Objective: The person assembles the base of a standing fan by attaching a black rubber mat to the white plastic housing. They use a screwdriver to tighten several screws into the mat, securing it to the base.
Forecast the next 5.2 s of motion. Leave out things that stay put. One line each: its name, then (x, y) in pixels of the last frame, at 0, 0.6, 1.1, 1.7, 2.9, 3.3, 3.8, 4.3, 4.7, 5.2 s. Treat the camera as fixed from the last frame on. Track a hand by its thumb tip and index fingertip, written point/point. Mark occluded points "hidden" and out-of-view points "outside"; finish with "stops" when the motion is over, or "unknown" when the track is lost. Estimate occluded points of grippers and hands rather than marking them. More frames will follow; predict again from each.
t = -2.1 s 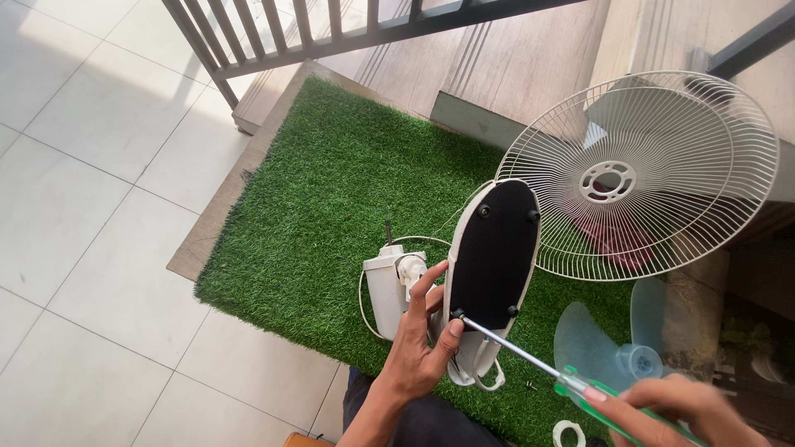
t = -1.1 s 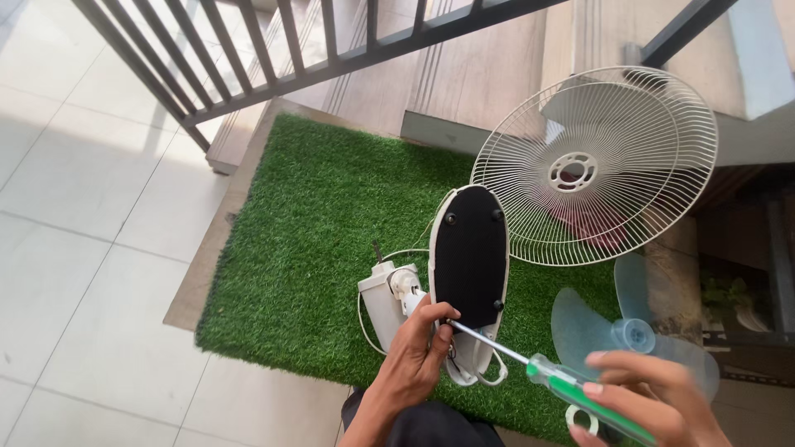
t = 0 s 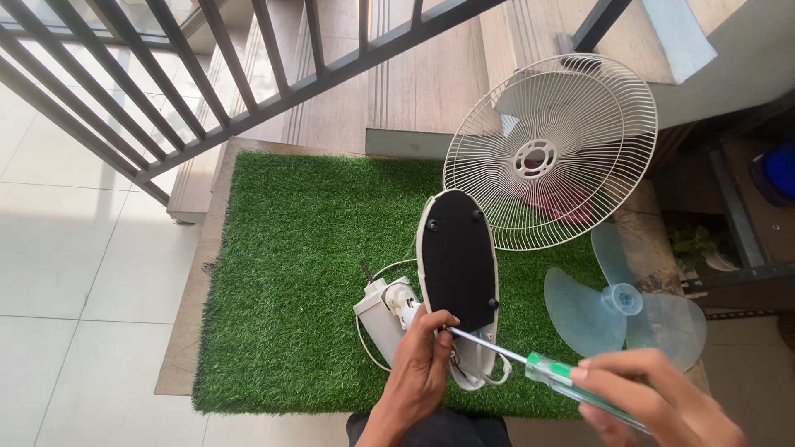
left hand: (452, 332)/(455, 322) (459, 334)/(460, 326) (454, 335)/(456, 326) (453, 334)/(455, 324) (457, 334)/(457, 319) (457, 334)/(458, 320) (456, 334)/(457, 319) (454, 335)/(456, 315) (460, 340)/(456, 305) (470, 343)/(443, 294)
right hand: (592, 408)/(592, 382) (593, 409)/(606, 367) (580, 412)/(583, 369) (578, 414)/(593, 366) (583, 412)/(586, 376) (584, 395)/(593, 364) (584, 415)/(580, 377) (572, 422)/(560, 381) (580, 418)/(567, 373) (590, 437)/(562, 379)

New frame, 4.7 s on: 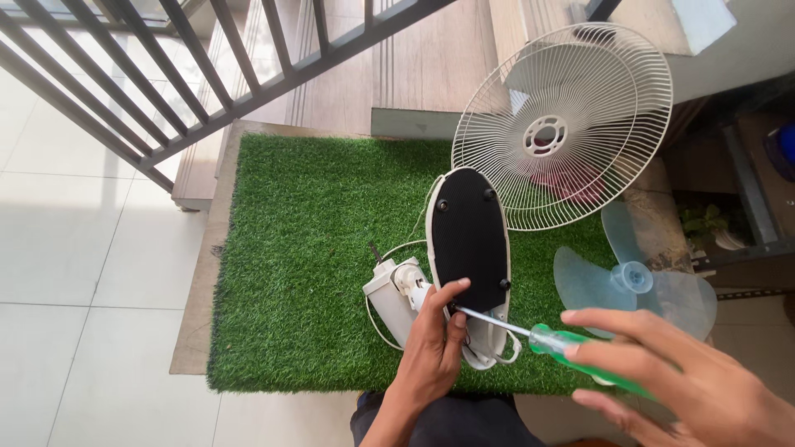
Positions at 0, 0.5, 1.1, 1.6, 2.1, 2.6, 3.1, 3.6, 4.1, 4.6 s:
green-handled screwdriver: (544, 340) (542, 343) (545, 329) (542, 341) (540, 339) (547, 335) (547, 337) (544, 326) (531, 331) (527, 340)
left hand: (465, 314)/(461, 280) (476, 317)/(448, 269) (478, 318)/(451, 271) (478, 305)/(419, 247) stops
right hand: (589, 387)/(577, 343) (599, 405)/(571, 349) (571, 368)/(555, 324) (606, 391)/(560, 349) (593, 373)/(553, 325) (581, 377)/(564, 324) (572, 379)/(568, 326) (556, 345)/(570, 328) (598, 385)/(556, 321) (589, 395)/(548, 330)

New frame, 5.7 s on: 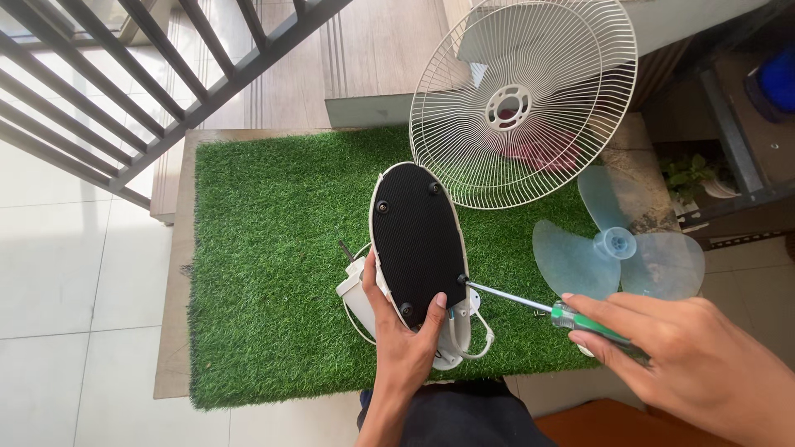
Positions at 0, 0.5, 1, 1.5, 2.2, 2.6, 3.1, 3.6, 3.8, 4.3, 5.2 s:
white fan base with black mat: (419, 255) (420, 254) (429, 254) (428, 254) (423, 249) (391, 255) (409, 254) (423, 251) stops
green-handled screwdriver: (563, 314) (553, 319) (566, 314) (566, 301) (565, 314) (629, 292) (475, 284) (488, 284) (548, 302) (537, 314) (501, 308)
white plastic cover plate: hidden hidden hidden hidden hidden (464, 301) (464, 301) (484, 309) (525, 323) (499, 339) (458, 344)
left hand: (444, 296)/(373, 247) (443, 297)/(371, 247) (455, 295)/(380, 246) (454, 291)/(383, 244) (448, 291)/(377, 244) (423, 299)/(361, 269) (436, 311)/(395, 282) (441, 305)/(405, 277) (456, 317)/(401, 275) (454, 345)/(382, 280) (459, 334)/(391, 278)
right hand: (582, 346)/(567, 301) (582, 358)/(564, 309) (582, 344)/(570, 301) (567, 319)/(567, 299) (574, 332)/(569, 314) (620, 309)/(606, 303) (468, 301)/(472, 280) (481, 307)/(485, 299) (530, 314)/(529, 315) (509, 336)/(505, 337) (470, 330)/(475, 326)

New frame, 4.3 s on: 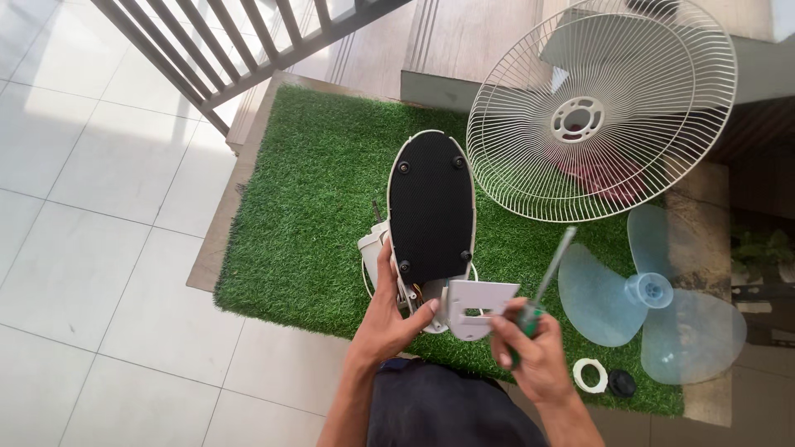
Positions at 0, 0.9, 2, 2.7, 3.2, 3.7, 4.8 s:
white fan base with black mat: (432, 220) (436, 216) (436, 215) (408, 217) (419, 221) (430, 220) (428, 219)
green-handled screwdriver: (532, 310) (497, 294) (495, 291) (563, 336) (569, 339) (522, 302) (504, 296)
white plastic cover plate: (478, 308) (434, 294) (440, 287) (437, 287) (448, 288) (446, 283) (424, 277)
small metal screw: hidden hidden hidden hidden (546, 334) (472, 307) (460, 292)
left hand: (436, 305)/(389, 231) (445, 298)/(398, 231) (447, 284)/(401, 228) (430, 291)/(388, 246) (439, 293)/(398, 248) (444, 288)/(403, 243) (442, 293)/(410, 247)
right hand: (497, 323)/(494, 323) (460, 305)/(467, 305) (461, 301)/(467, 294) (555, 346)/(559, 337) (550, 338)/(554, 342) (484, 313)/(480, 308) (469, 297)/(465, 300)

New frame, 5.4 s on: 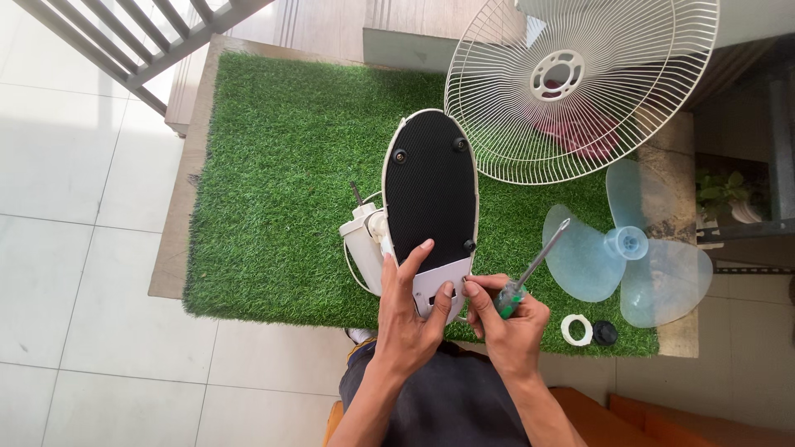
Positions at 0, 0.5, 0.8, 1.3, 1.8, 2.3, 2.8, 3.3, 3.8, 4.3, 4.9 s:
green-handled screwdriver: (513, 292) (511, 286) (504, 291) (494, 298) (483, 292) (479, 289) (491, 291) (484, 296) (483, 298) (484, 293) (550, 360)
white plastic cover plate: (441, 289) (440, 287) (439, 287) (436, 290) (432, 288) (426, 287) stops
small metal screw: (465, 279) (463, 279) (462, 279) (460, 282) (457, 282) (452, 281) stops
right hand: (469, 287)/(466, 280) (465, 291)/(467, 277) (463, 288)/(467, 281) (463, 292)/(468, 280) (463, 295)/(466, 276) (455, 288)/(461, 275) (453, 287)/(461, 275) (456, 289)/(464, 276) (455, 289)/(463, 275) (452, 289)/(466, 273) (561, 391)/(563, 351)

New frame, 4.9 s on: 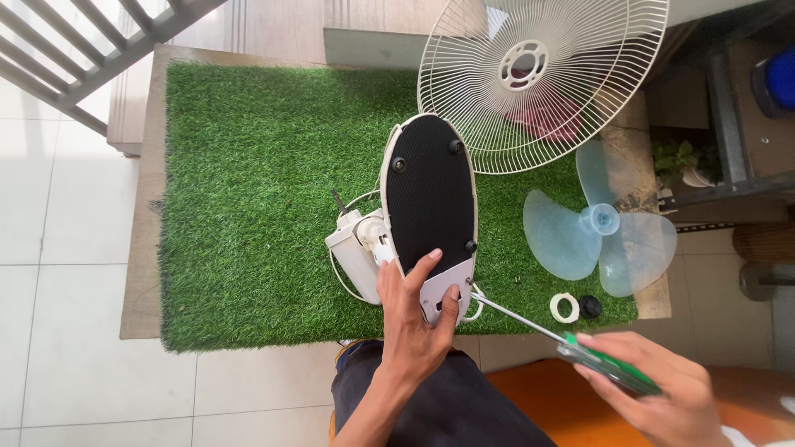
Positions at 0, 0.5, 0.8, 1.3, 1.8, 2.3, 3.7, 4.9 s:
green-handled screwdriver: (570, 345) (567, 343) (570, 340) (553, 328) (560, 331) (558, 328) (550, 327) (543, 319)
small metal screw: (468, 282) (468, 282) (466, 281) (460, 277) (464, 279) (461, 275) stops
left hand: (454, 291)/(433, 254) (451, 292)/(432, 254) (449, 292)/(430, 253) (446, 287)/(426, 250) (451, 292)/(384, 243) (444, 287)/(366, 227) (446, 284)/(371, 224) (444, 281)/(403, 231)
right hand: (584, 373)/(583, 335) (579, 367)/(581, 334) (588, 373)/(579, 334) (583, 381)/(580, 329) (609, 360)/(615, 320) (617, 350)/(637, 311) (602, 357)/(638, 324) (572, 369)/(576, 311)

